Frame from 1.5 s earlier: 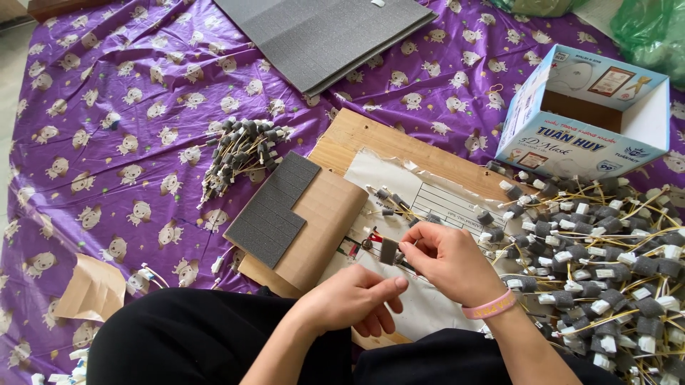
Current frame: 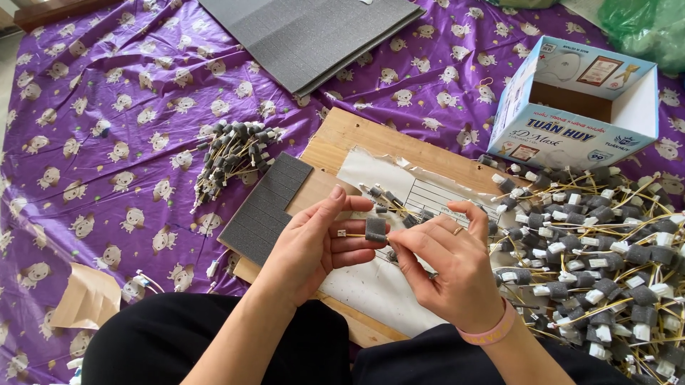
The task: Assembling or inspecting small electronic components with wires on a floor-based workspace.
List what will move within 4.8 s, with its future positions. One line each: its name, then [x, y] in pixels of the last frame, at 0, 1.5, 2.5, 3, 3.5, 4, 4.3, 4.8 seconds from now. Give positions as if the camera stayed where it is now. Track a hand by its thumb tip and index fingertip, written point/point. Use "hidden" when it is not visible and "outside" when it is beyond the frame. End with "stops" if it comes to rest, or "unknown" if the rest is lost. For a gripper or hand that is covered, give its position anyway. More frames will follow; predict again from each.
yellow wire with white connectors and foam: [387, 234] [401, 249] [424, 222] [424, 222] [424, 222] [424, 222] hidden hidden
yellow wire with white connectors and foam: hidden hidden hidden [658, 241] [578, 243] [461, 246] [411, 233] [388, 230]
left hand: [342, 190]/[373, 205] [397, 255]/[400, 246] [361, 201]/[354, 165] [369, 207]/[366, 179] [411, 244]/[419, 220] [417, 248]/[419, 245] [394, 223]/[398, 226] [362, 224]/[362, 224]
right hand: [395, 240]/[391, 244] [404, 243]/[411, 260] [537, 191]/[525, 172] [656, 233]/[669, 243] unknown

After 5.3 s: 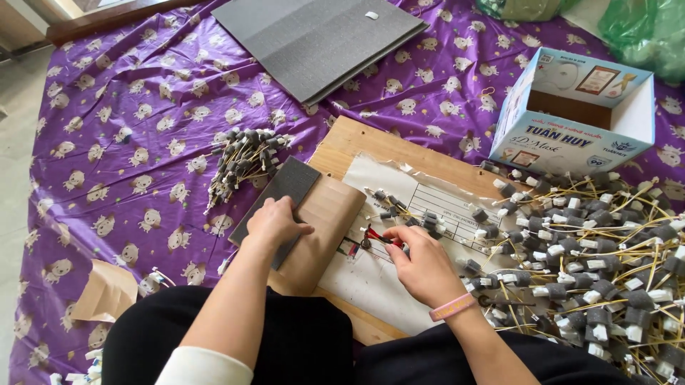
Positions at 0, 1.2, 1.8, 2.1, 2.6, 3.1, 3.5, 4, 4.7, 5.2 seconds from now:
small gray foam strip: hidden [304, 197] [377, 264] [376, 256] [377, 254] [377, 253] [381, 250] [386, 247] [379, 228] [388, 251]
left hand: [310, 228]/[290, 212] [304, 203]/[317, 209] [377, 252]/[380, 226] [373, 249]/[368, 225] [373, 250]/[356, 205] [371, 251]/[351, 204] [382, 243]/[350, 202] [384, 236]/[348, 201] [353, 203]/[378, 234] [379, 236]/[394, 238]
right hand: [391, 247]/[382, 237] [388, 250]/[384, 239] [393, 251]/[385, 238] [392, 249]/[385, 241] [394, 249]/[384, 243] [394, 250]/[385, 244] [394, 250]/[385, 245] [395, 254]/[390, 245] stops

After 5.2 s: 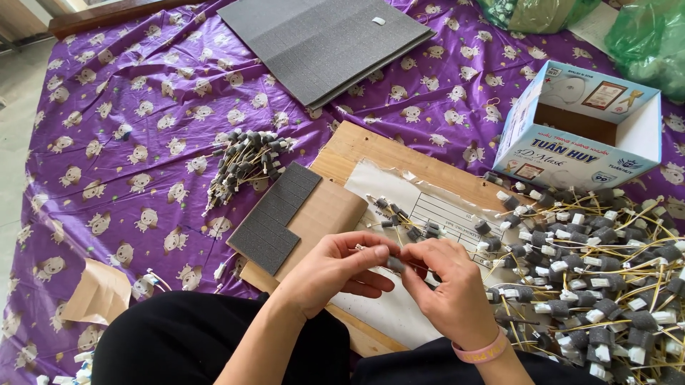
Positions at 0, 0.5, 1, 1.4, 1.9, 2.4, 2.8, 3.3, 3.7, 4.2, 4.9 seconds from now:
yellow wire with white connectors and foam: [407, 266] [397, 262] [396, 262] [396, 263] [402, 265] [407, 263] [409, 262] [410, 266] [405, 263] [414, 228] [415, 234]
small gray foam strip: [394, 263] [385, 258] [384, 255] [385, 259] [392, 264] [397, 261] [397, 259] [401, 264] [408, 246] [415, 230] [415, 235]
left hand: [387, 248]/[401, 249] [378, 261]/[389, 240] [358, 213]/[384, 219] [371, 228]/[387, 219] [390, 247]/[398, 223] [399, 265]/[412, 223] [390, 263]/[410, 220] [400, 267]/[409, 259] [398, 264]/[404, 262] [357, 207]/[340, 169] [338, 208]/[338, 184]
right hand: [404, 263]/[400, 258] [404, 266]/[399, 269] [400, 265]/[397, 266] [401, 265]/[399, 269] [407, 265]/[404, 263] [409, 263]/[403, 266] [410, 262]/[400, 249] [413, 265]/[406, 263] [408, 266]/[405, 265] [423, 215]/[419, 211] [566, 238]/[563, 243]

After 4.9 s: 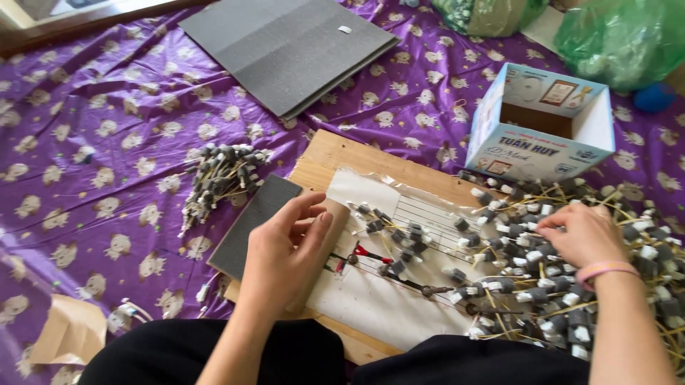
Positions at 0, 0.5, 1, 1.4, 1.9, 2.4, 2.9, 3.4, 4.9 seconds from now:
yellow wire with white connectors and foam: hidden [540, 227] [605, 245] [374, 244] [387, 261] [384, 270] [385, 266] [385, 266] [380, 257]
small gray foam strip: hidden hidden hidden hidden [291, 227] [368, 282] [373, 269] [372, 269] [367, 256]
left hand: [328, 219]/[325, 195] [286, 259]/[270, 241] [268, 245]/[274, 241] [273, 245]/[273, 241] [298, 215]/[301, 228] [367, 277]/[359, 260] [366, 266]/[354, 261] [368, 266]/[353, 261] [344, 235]/[378, 251]
right hand: [540, 228]/[537, 232] [538, 229]/[538, 231] [641, 182]/[640, 163] [373, 247]/[365, 246] [387, 270]/[376, 253] [383, 267]/[379, 265] [385, 268]/[380, 263] [386, 268]/[380, 266] [386, 263]/[380, 259]

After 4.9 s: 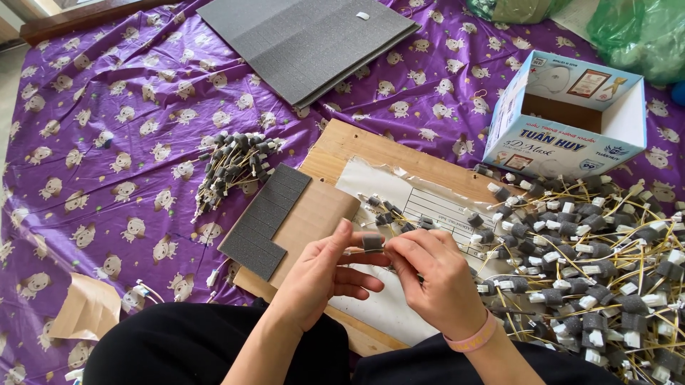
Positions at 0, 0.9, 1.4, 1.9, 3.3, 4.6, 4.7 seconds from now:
yellow wire with white connectors and foam: [386, 246] [381, 250] [383, 254] [389, 254] [391, 258] [414, 240] [414, 240]
small gray foam strip: [372, 244] [368, 246] [370, 254] [379, 256] [380, 258] [408, 257] [408, 257]
left hand: [349, 222]/[384, 240] [348, 226]/[371, 221] [358, 233]/[377, 220] [372, 246]/[385, 223] [392, 272]/[388, 239] [349, 227]/[340, 193] [349, 227]/[341, 197]
right hand: [392, 252]/[386, 248] [388, 253]/[383, 254] [389, 252]/[384, 257] [392, 254]/[384, 254] [394, 257]/[394, 267] [536, 239]/[541, 243] [546, 242]/[537, 247]

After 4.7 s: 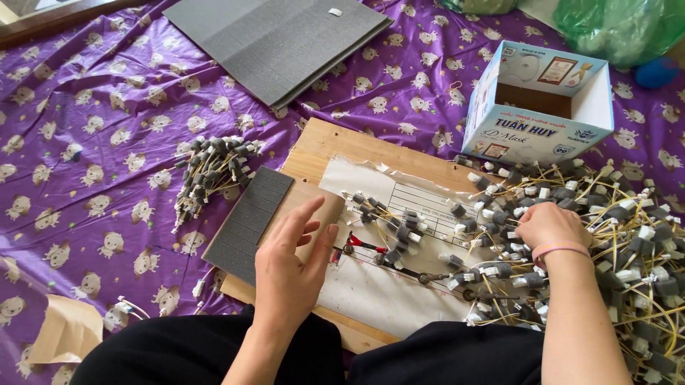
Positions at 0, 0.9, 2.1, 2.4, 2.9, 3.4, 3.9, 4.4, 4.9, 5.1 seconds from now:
yellow wire with white connectors and foam: [518, 230] [404, 245] [372, 251] [370, 252] [369, 252] [370, 251] [371, 253] stops
small gray foam strip: hidden hidden hidden hidden hidden [256, 245] [284, 228] [339, 256] [363, 259] [362, 259]
left hand: [332, 231]/[323, 200] [353, 243]/[360, 231] [344, 235]/[345, 235] [268, 236]/[265, 232] [273, 261]/[261, 241] [251, 250]/[256, 244] [274, 228]/[291, 227] [338, 263]/[335, 213] [357, 261]/[321, 209] [357, 261]/[320, 208]
right hand: [526, 229]/[518, 235] [419, 250]/[395, 237] [379, 257]/[366, 239] [376, 256]/[364, 244] [377, 258]/[364, 246] [378, 258]/[365, 247] [377, 258]/[364, 245] [376, 257]/[363, 250] stops

